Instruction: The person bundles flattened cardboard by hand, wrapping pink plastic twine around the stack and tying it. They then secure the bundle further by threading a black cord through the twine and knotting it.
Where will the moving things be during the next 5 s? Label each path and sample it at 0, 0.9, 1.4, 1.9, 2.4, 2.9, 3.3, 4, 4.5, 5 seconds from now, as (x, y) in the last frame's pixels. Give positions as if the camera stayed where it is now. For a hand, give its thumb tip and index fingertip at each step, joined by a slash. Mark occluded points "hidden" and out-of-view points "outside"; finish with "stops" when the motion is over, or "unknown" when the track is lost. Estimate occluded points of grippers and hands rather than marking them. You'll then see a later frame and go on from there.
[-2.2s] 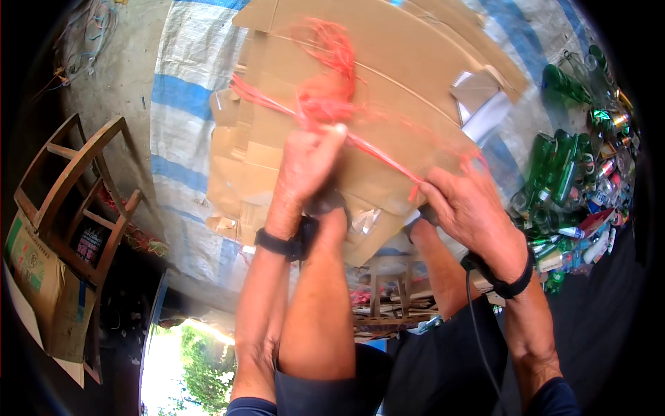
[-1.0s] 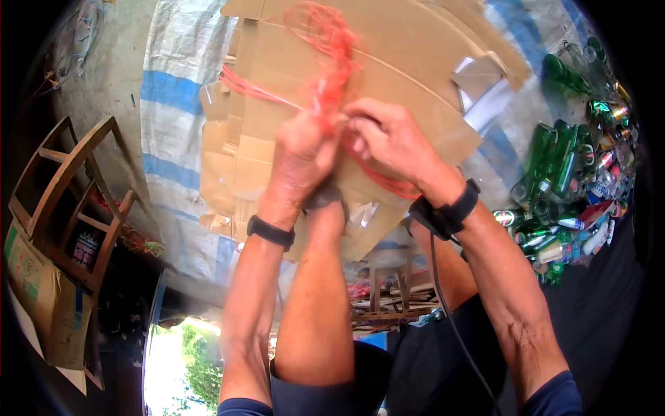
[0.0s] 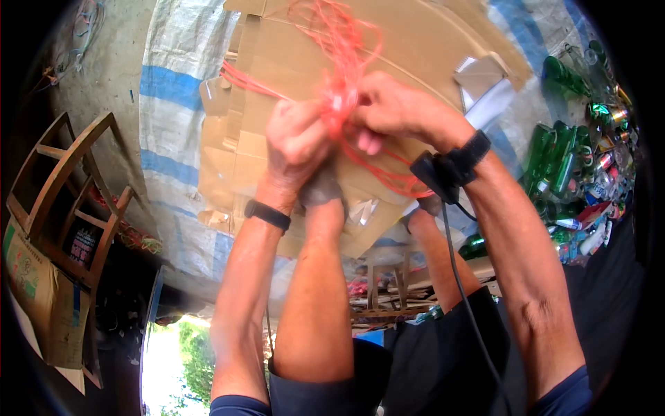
thick orange-pink plastic twine: (338, 102) (329, 101) (324, 114) (323, 117) (335, 125) stops
left hand: (326, 127)/(328, 121) (332, 117)/(333, 109) (312, 132)/(310, 129) (245, 105)/(255, 104) (222, 124)/(225, 124) (256, 228)/(249, 218) (261, 293)/(255, 286) (300, 359)/(296, 349) (329, 368)/(328, 361) (334, 385)/(337, 378)
right hand: (354, 116)/(329, 116) (362, 108)/(367, 101) (376, 125)/(386, 111) (375, 120)/(385, 110) (392, 109)/(397, 97) (498, 202)/(500, 198) (533, 273)/(534, 272) (523, 316)/(523, 312) (530, 331)/(530, 326) (533, 338)/(532, 332)

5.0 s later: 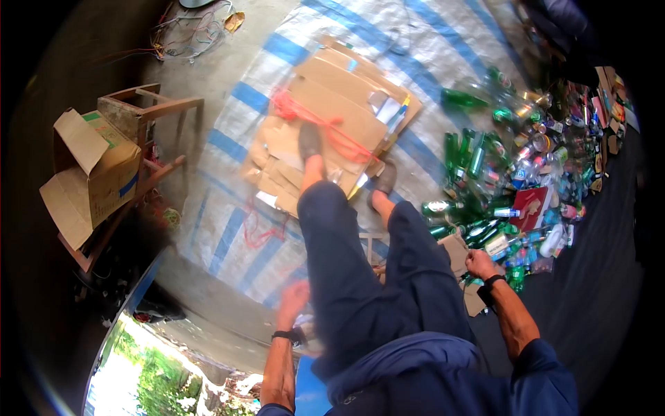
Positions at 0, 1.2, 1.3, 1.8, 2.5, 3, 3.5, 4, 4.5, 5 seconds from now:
small wooden stool: (374, 258) (374, 258) (374, 258) (374, 258) (374, 258) (374, 258) (356, 266) (359, 266) stops
left hand: (305, 287)/(308, 285) (330, 298)/(328, 291) (327, 302)/(329, 296) (339, 300)/(337, 294) (338, 289)/(334, 284) (361, 295)/(356, 288) (354, 272)/(351, 259) (356, 269)/(357, 269) (362, 267)/(363, 265) (357, 260)/(358, 259)
right hand: (468, 257)/(468, 257) (472, 270)/(472, 271) (472, 266)/(473, 266) (482, 266)/(483, 267) (473, 243)/(474, 242) (473, 236)/(477, 236) (481, 259)/(482, 257) (468, 261)/(471, 259) (460, 247)/(464, 245) (419, 195)/(421, 195)

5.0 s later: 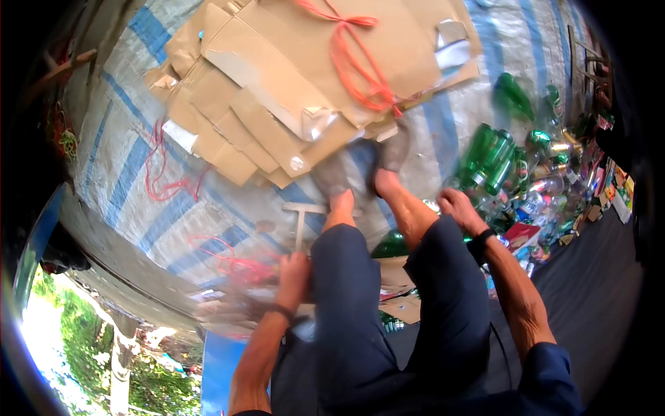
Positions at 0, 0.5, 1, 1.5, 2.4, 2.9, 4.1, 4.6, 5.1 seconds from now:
small wooden stool: (301, 250) (329, 255) (352, 259) (352, 238) hidden hidden hidden hidden hidden
left hand: (308, 264)/(310, 261) (293, 271)/(289, 270) (277, 272)/(273, 271) (273, 264)/(272, 262) (247, 175)/(244, 169) (219, 169)/(206, 159) (199, 150)/(198, 152) (189, 149)/(195, 150) (192, 145)/(198, 144)
right hand: (441, 196)/(440, 196) (415, 166)/(416, 165) (429, 168)/(433, 164) (429, 162)/(432, 160) (389, 89)/(395, 85) (392, 83)/(396, 79) (392, 87)/(395, 84) (391, 90)/(395, 87) (398, 110)/(402, 106)

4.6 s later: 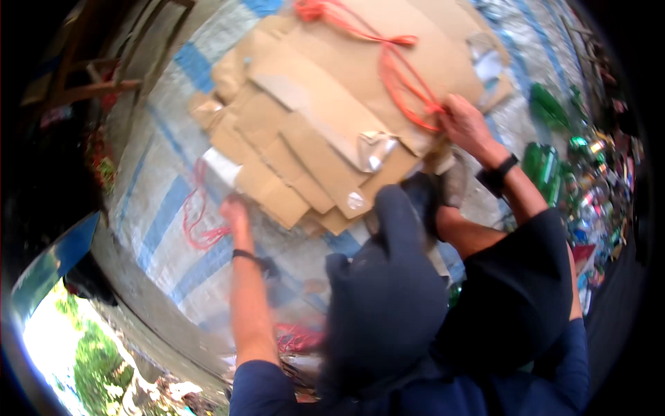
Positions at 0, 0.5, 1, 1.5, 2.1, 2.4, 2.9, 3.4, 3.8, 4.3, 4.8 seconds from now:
stack of flattened cardboard: (348, 94) (358, 93) (358, 96) (354, 90) (360, 83) (360, 83) (373, 78) (365, 81) (345, 91) stops
thin pink plastic twine: (203, 218) (208, 210) (213, 210) (210, 212) (213, 207) (213, 207) (213, 207) (213, 207) (213, 207) (201, 235) (174, 293)
left hand: (231, 192)/(238, 195) (235, 183)/(241, 182) (234, 184)/(244, 183) (242, 180)/(249, 178) (247, 181)/(256, 187) (246, 181)/(253, 189) (244, 180)/(250, 191) (231, 175)/(234, 179) (220, 190)/(222, 192) (183, 222)/(189, 227) (137, 284)/(150, 288)
right hand: (443, 110)/(446, 106) (453, 132)/(456, 128) (450, 151)/(456, 148) (455, 133)/(458, 135) (443, 109)/(447, 108) (464, 103)/(470, 112) (486, 101)/(473, 105) (471, 114)/(469, 120) (467, 146)/(466, 146) (485, 212)/(484, 214) (487, 223)/(486, 227)

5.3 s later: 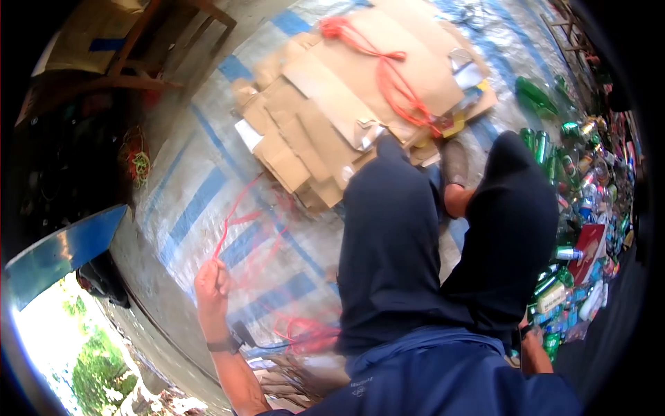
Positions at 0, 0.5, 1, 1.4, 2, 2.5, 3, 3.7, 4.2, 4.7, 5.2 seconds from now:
thin pink plastic twine: (241, 234) (257, 243) (266, 242) (275, 244) (275, 253) (241, 255) (264, 269) (324, 292) (324, 282) (296, 184) (364, 17)
left hand: (210, 259)/(220, 266) (242, 282)/(244, 291) (262, 288)/(263, 297) (279, 284)/(282, 291) (272, 301)/(273, 311) (214, 277)/(224, 284) (302, 285)/(313, 282) (347, 412)/(352, 405) (254, 377)/(254, 376) (282, 168)/(270, 145) (279, 118)/(284, 139)
right hand: (483, 129)/(483, 133) (478, 80)/(476, 84) (481, 81)/(479, 83) (482, 86)/(482, 80) (482, 78)/(479, 82) (578, 231)/(576, 221) (266, 269)/(291, 299) (290, 206)/(277, 221) (289, 191)/(270, 210) (277, 128)/(273, 152) outside/(432, 3)

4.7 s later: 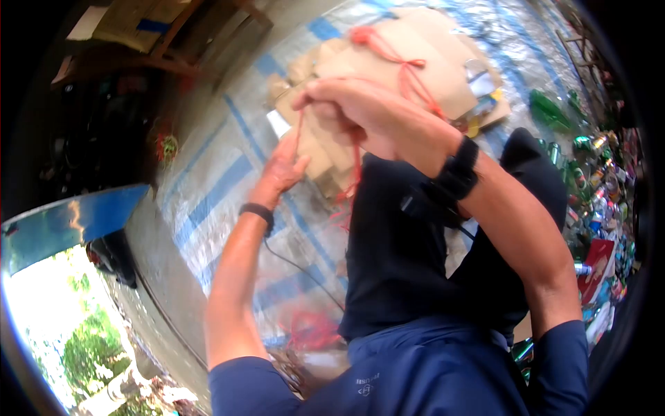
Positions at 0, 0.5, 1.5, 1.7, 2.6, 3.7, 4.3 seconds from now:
thin pink plastic twine: (322, 151) (381, 24) (417, 141) (407, 153) (404, 156) (409, 162) (400, 145)
dark gray-black cord: hidden hidden (491, 23) (491, 23) (488, 23) (481, 20) (428, 34)
left hand: (309, 149)/(300, 127) (310, 107)/(312, 127) (320, 107)/(322, 120) (326, 106)/(326, 119) (336, 105)/(337, 121) (331, 118)/(330, 126) (337, 103)/(338, 119)
right hand: (314, 91)/(308, 108) outside/(430, 7) (519, 177)/(520, 180) (509, 99)/(512, 106) (470, 39)/(471, 38) outside (388, 77)/(385, 70)

